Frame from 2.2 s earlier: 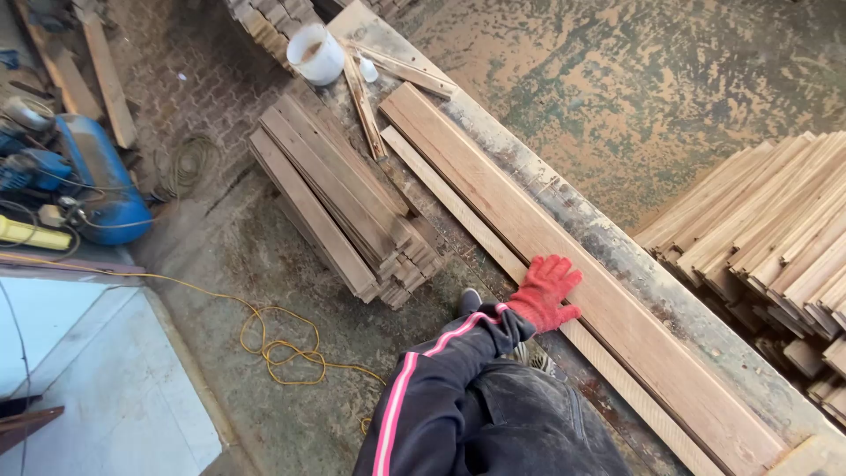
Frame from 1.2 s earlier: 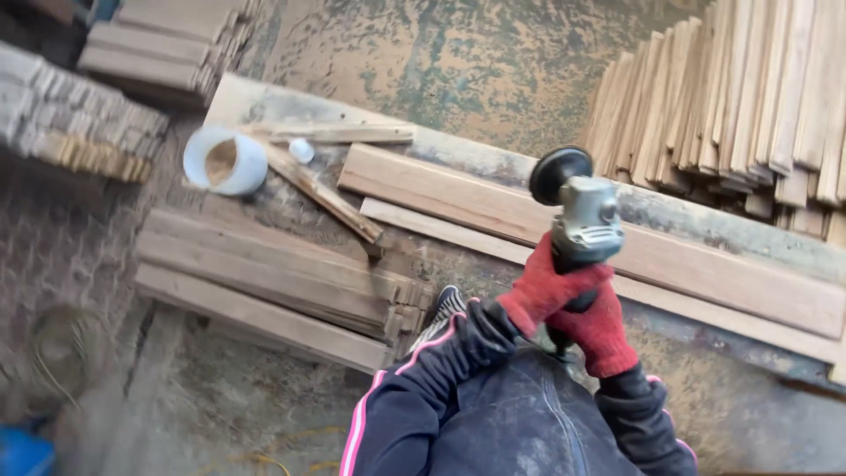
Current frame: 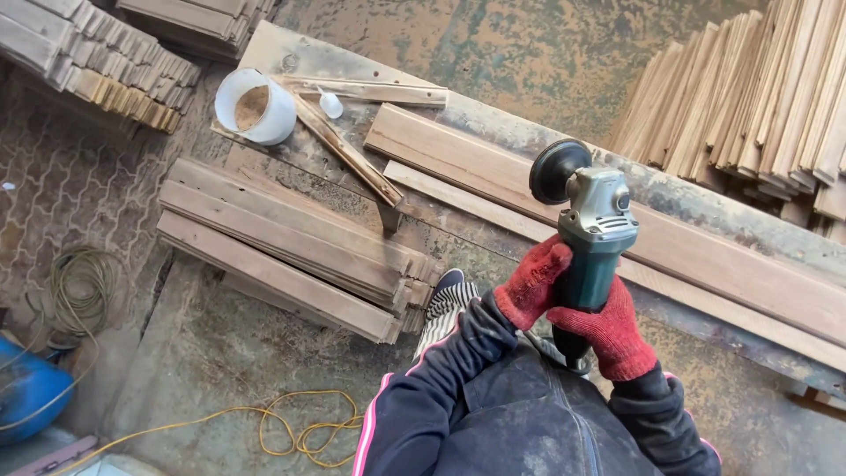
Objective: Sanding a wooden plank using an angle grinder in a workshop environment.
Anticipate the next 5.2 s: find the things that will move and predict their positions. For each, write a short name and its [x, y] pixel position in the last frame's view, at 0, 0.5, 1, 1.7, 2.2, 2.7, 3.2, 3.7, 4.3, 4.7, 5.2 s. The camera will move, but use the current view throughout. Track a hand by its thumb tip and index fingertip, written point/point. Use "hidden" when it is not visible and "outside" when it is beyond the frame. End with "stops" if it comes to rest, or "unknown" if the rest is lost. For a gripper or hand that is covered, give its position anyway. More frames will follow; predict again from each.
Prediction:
teal angle grinder: [592, 249] [575, 240] [564, 238] [529, 219] [490, 193] [498, 199] [490, 200] [467, 197] [434, 176] [403, 165] [383, 158]
left hand: [579, 243]/[594, 231] [559, 233]/[577, 241] [541, 233]/[567, 230] [559, 245]/[548, 227] [515, 216]/[501, 201] [517, 227]/[506, 210] [507, 225]/[495, 210] [475, 217]/[473, 206] [452, 195]/[443, 187] [421, 177]/[412, 172] [408, 170]/[399, 166]
right hand: [534, 314]/[571, 276] [508, 290]/[556, 266] [496, 288]/[542, 267] [494, 289]/[533, 266] [468, 260]/[495, 247] [471, 264]/[499, 255] [464, 265]/[494, 256] [456, 263]/[476, 250] [418, 244]/[447, 233] [398, 231]/[425, 214] [375, 225]/[407, 206]

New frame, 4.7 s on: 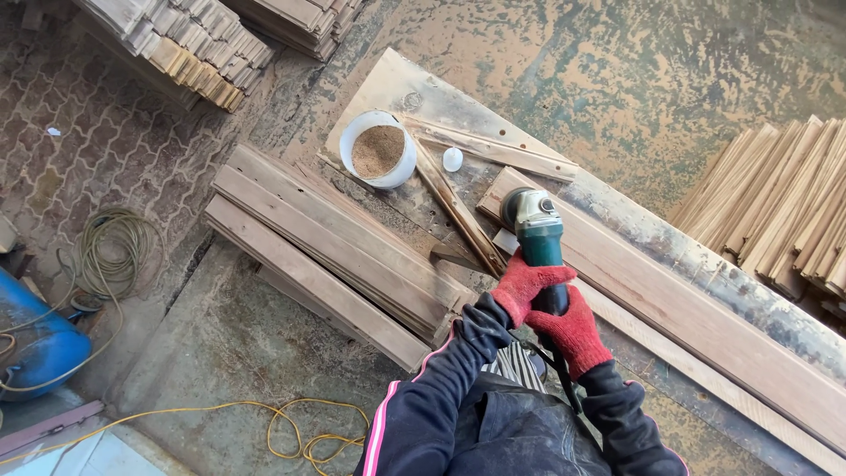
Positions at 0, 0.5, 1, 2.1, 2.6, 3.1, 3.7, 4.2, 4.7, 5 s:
teal angle grinder: [541, 243] [520, 230] [629, 298] [646, 306] [539, 239] [541, 247] [549, 254] [538, 243] [519, 228] [597, 282]
left hand: [574, 273]/[549, 253] [556, 257]/[532, 240] [663, 340]/[631, 307] [687, 352]/[650, 318] [574, 268]/[548, 252] [569, 271]/[544, 253] [577, 281]/[551, 260] [569, 267]/[545, 252] [554, 255]/[529, 240] [632, 317]/[602, 291]
right hand: [524, 315]/[549, 297] [504, 306]/[532, 284] [585, 369]/[616, 354] [607, 373]/[636, 360] [524, 317]/[551, 295] [523, 322]/[549, 299] [527, 328]/[555, 308] [520, 322]/[549, 296] [507, 309]/[533, 282] [569, 359]/[598, 339]

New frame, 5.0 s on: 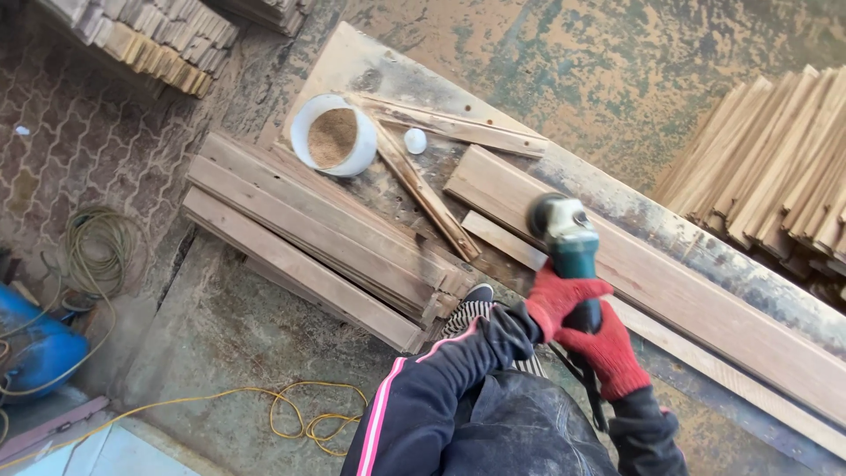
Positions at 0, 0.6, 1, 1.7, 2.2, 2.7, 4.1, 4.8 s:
teal angle grinder: [572, 255] [661, 309] [546, 239] [499, 221] [513, 223] [655, 320] [656, 318] [572, 245]
left hand: [606, 289]/[578, 264] [690, 350]/[662, 317] [580, 269]/[552, 249] [532, 244]/[508, 228] [546, 248]/[524, 232] [678, 360]/[652, 326] [696, 366]/[661, 329] [608, 281]/[578, 258]
right hand: [548, 335]/[578, 312] [623, 381]/[641, 361] [520, 320]/[551, 294] [482, 303]/[511, 276] [496, 302]/[526, 274] [612, 386]/[631, 369] [601, 383]/[633, 368] [536, 322]/[567, 300]

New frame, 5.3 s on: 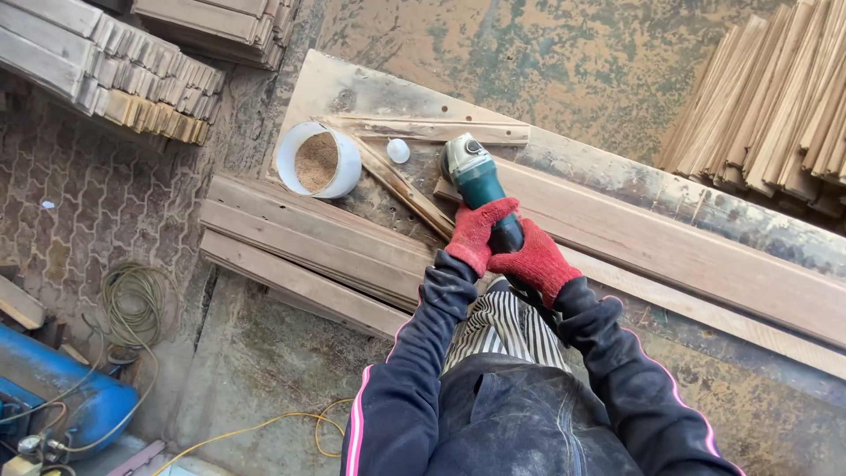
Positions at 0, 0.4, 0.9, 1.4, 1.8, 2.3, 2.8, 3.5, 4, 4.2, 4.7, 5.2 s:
teal angle grinder: [478, 185] [591, 233] [672, 292] [530, 220] [461, 198] [470, 207] [565, 243] [639, 277] [494, 211] [461, 201] [472, 209] [520, 228]
left hand: [515, 202]/[492, 196] [628, 265]/[597, 246] [711, 338]/[672, 302] [567, 247]/[539, 231] [495, 208]/[470, 205] [503, 224]/[482, 212] [600, 273]/[572, 252] [684, 321]/[644, 288] [529, 233]/[505, 220] [493, 216]/[472, 207] [504, 227]/[483, 216] [554, 253]/[530, 236]
right hand: [479, 268]/[505, 237] [561, 319]/[593, 291] [613, 366]/[647, 351] [511, 308]/[542, 278] [462, 281]/[489, 247] [464, 290]/[492, 258] [542, 328]/[572, 297] [593, 356]/[625, 335] [487, 296]/[515, 267] [462, 286]/[489, 252] [468, 294]/[495, 263] [511, 315]/[540, 284]

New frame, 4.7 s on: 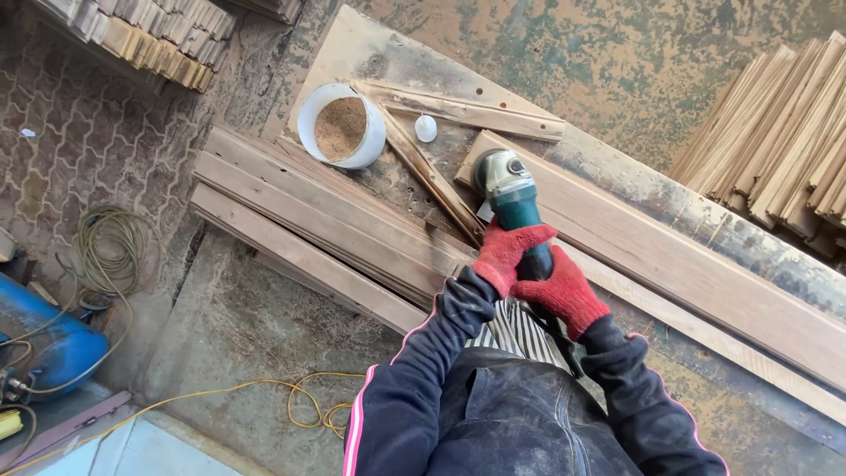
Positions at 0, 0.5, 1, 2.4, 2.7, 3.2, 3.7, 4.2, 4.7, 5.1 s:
teal angle grinder: [514, 206] [562, 232] [704, 320] [563, 228] [516, 186] [593, 223] [732, 317] [584, 223] [504, 182] [637, 267]
left hand: [546, 229]/[523, 215] [596, 262]/[569, 242] [739, 369]/[699, 329] [598, 259]/[570, 239] [546, 210]/[521, 198] [614, 253]/[590, 238] [777, 372]/[732, 325] [615, 254]/[585, 233] [537, 206]/[513, 195] [673, 307]/[638, 277]
right hand: [501, 292]/[530, 265] [541, 320]/[572, 292] [624, 384]/[658, 375] [537, 315]/[567, 286] [503, 271]/[530, 238] [569, 305]/[598, 280] [652, 378]/[682, 371] [553, 305]/[581, 278] [497, 270]/[525, 240] [581, 344]/[614, 323]

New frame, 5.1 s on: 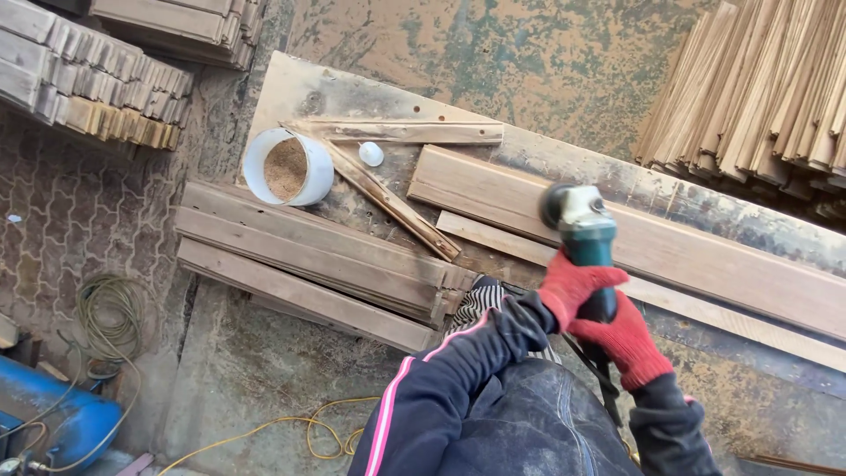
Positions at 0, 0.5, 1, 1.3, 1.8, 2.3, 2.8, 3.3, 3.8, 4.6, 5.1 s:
teal angle grinder: [588, 243] [486, 192] [512, 199] [671, 263] [601, 228] [441, 174] [556, 222] [593, 247] [443, 177] [697, 274] [612, 250]
left hand: [625, 276]/[593, 252] [519, 212]/[497, 199] [548, 223]/[525, 209] [714, 304]/[675, 271] [640, 261]/[609, 239] [476, 186]/[458, 184] [589, 247]/[561, 232] [634, 281]/[601, 254] [477, 191]/[456, 185] [739, 321]/[697, 282] [656, 285]/[620, 260]
right hand: [550, 329]/[581, 300] [479, 276]/[505, 242] [507, 285]/[533, 253] [610, 336]/[643, 321] [562, 309]/[593, 285] [447, 261]/[471, 226] [533, 309]/[562, 282] [559, 330]/[589, 306] [442, 266]/[469, 234] [629, 341]/[658, 329] [576, 331]/[605, 310]

